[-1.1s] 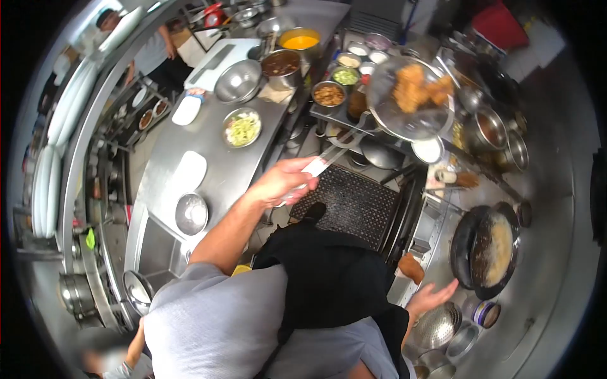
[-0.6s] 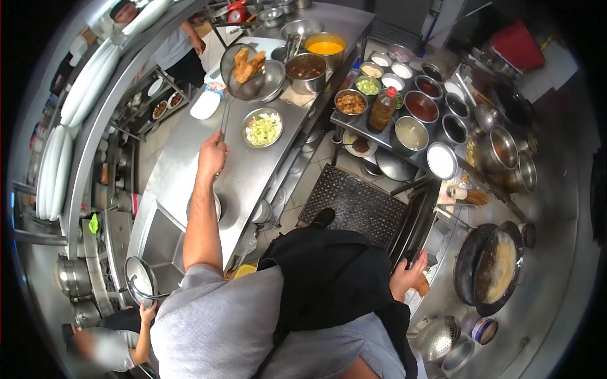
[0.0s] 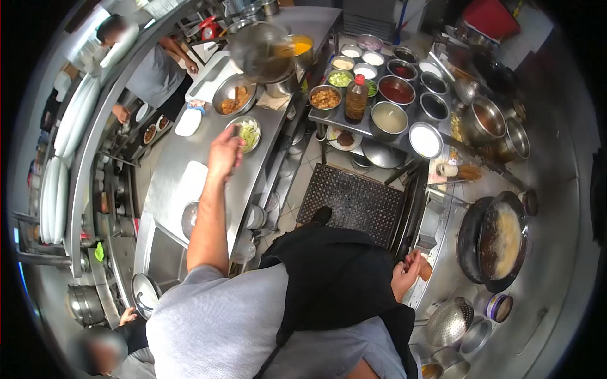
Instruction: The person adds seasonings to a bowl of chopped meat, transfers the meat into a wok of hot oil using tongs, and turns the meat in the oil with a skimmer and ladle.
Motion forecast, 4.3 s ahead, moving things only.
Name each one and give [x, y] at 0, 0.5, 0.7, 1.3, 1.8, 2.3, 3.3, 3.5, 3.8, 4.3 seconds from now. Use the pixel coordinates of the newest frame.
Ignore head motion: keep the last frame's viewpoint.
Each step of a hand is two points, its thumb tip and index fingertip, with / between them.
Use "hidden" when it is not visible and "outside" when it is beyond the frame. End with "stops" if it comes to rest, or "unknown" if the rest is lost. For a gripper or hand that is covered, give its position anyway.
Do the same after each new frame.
wire mesh skimmer: [260, 59] [486, 92] [524, 124] [527, 212] [514, 219] [519, 226] [526, 256] [537, 229] [524, 216] [516, 230]
long steel ladle with wooden handle: hidden [411, 373] [411, 373] [411, 373] [411, 373] [414, 375] [454, 368] [470, 343] [480, 339] [492, 301]
small battered meat chunks: [507, 240] [507, 240] [507, 240] [507, 240] [507, 240] [502, 238] [507, 254] [507, 254] [507, 254] [510, 249]
left hand: [237, 139]/[238, 126] [422, 136]/[429, 126] [469, 140]/[474, 135] [494, 173]/[499, 176] [485, 183]/[487, 189] [477, 199]/[483, 202] [495, 214]/[500, 218] [501, 195]/[508, 198] [489, 189]/[494, 192] [485, 205]/[487, 209]
right hand: [402, 264]/[419, 250] [410, 278]/[426, 271] [416, 278]/[431, 278] [331, 285]/[332, 292] [359, 321]/[360, 321] [407, 360]/[405, 356] [423, 331]/[424, 335] [428, 318]/[434, 320] [436, 304]/[441, 309] [452, 291]/[461, 292]

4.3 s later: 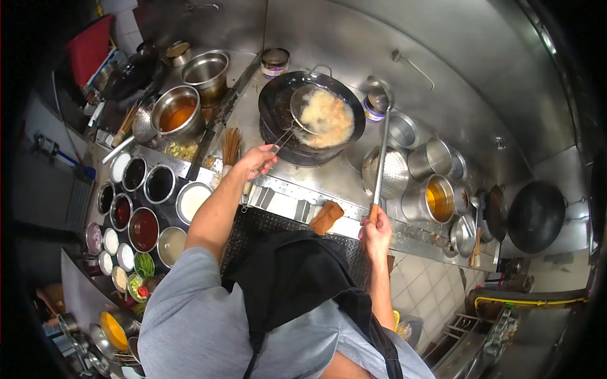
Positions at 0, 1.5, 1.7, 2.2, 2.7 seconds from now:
wire mesh skimmer: [309, 112] [302, 119] [299, 118] [302, 120] [282, 103]
long steel ladle with wooden handle: [382, 153] [325, 144] [329, 148] [325, 148] [358, 150]
small battered meat chunks: [326, 116] [319, 116] [313, 114] [318, 115] [290, 100]
left hand: [274, 155]/[278, 150] [276, 170]/[279, 162] [274, 171]/[277, 162] [277, 174]/[280, 165] [257, 161]/[258, 149]
right hand: [367, 221]/[370, 206] [333, 200]/[328, 187] [336, 206]/[332, 192] [328, 197]/[325, 185] [355, 214]/[353, 199]

